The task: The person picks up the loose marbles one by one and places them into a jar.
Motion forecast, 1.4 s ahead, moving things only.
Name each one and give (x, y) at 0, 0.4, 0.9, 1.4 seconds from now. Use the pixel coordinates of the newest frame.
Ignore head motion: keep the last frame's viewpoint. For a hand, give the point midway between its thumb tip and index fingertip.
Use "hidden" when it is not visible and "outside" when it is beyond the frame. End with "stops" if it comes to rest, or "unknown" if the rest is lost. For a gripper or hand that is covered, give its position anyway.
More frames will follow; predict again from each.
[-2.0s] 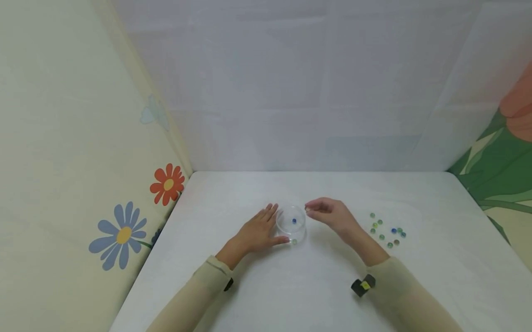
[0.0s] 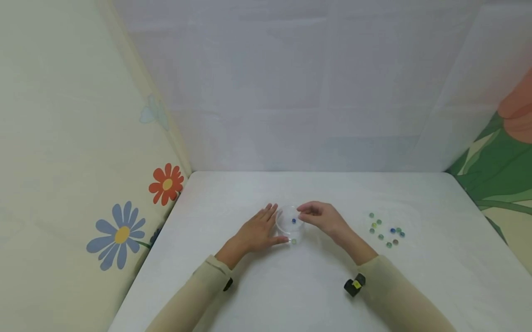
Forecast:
right hand: (290, 214) (294, 212) (312, 206) (342, 200)

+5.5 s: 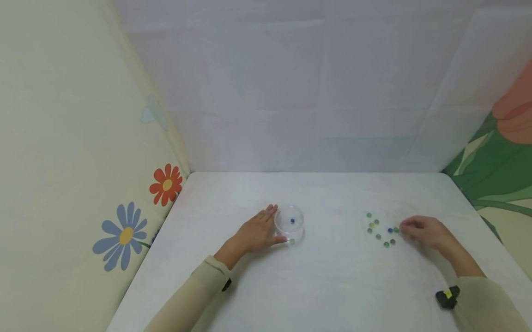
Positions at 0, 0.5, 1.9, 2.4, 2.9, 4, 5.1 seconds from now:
blue glass marble: (402, 228) (399, 219) (377, 209) (368, 207) (359, 207) (336, 205) (315, 207)
right hand: (392, 227) (387, 218) (367, 208) (358, 207) (348, 206) (326, 205) (305, 209)

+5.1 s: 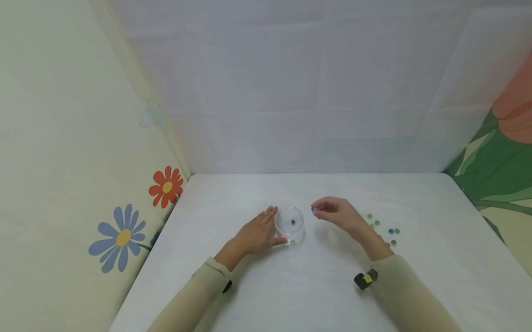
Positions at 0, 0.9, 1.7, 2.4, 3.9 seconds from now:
blue glass marble: (314, 208) (300, 210) (293, 215) hidden hidden
right hand: (304, 210) (290, 211) (284, 216) (286, 214) (338, 210)

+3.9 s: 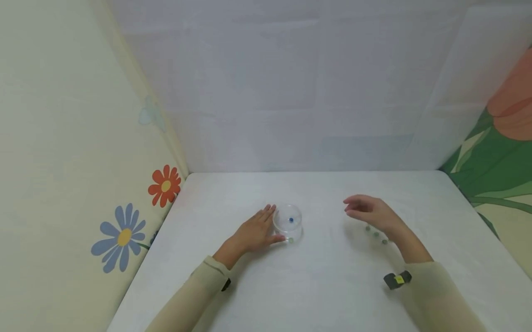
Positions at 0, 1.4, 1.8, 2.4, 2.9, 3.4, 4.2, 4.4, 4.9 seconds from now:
green glass marble: (394, 228) (394, 228) (394, 228) (394, 228) (393, 228) (393, 221) (373, 210) (368, 208) (355, 207)
right hand: (337, 207) (382, 219) (384, 225) (384, 228) (386, 227) (384, 221) (364, 210) (359, 208) (347, 207)

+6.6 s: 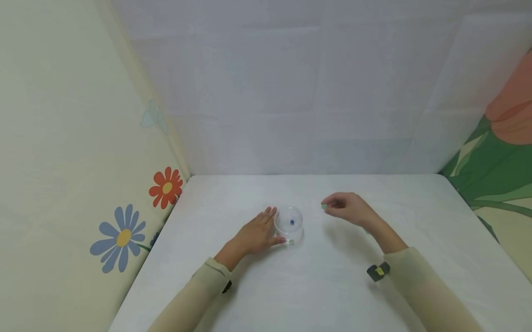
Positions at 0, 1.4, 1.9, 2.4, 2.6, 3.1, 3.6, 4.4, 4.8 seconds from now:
green glass marble: (323, 207) (297, 213) (297, 218) (296, 224) stops
right hand: (315, 208) (290, 214) (286, 216) (302, 212) (312, 208) (338, 205) (358, 208) (374, 220) (378, 225)

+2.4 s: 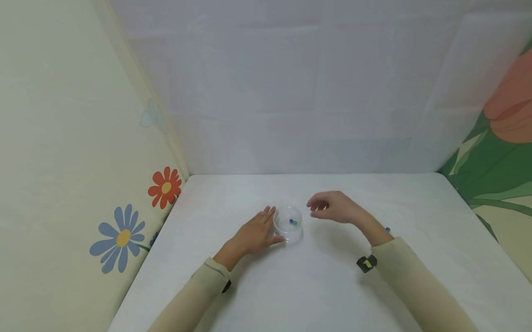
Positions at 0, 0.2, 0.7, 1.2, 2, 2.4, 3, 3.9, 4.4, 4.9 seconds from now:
right hand: (301, 211) (311, 208) (337, 204) (358, 207) (373, 219) (378, 224) (377, 230) (379, 231) (379, 230) (379, 223)

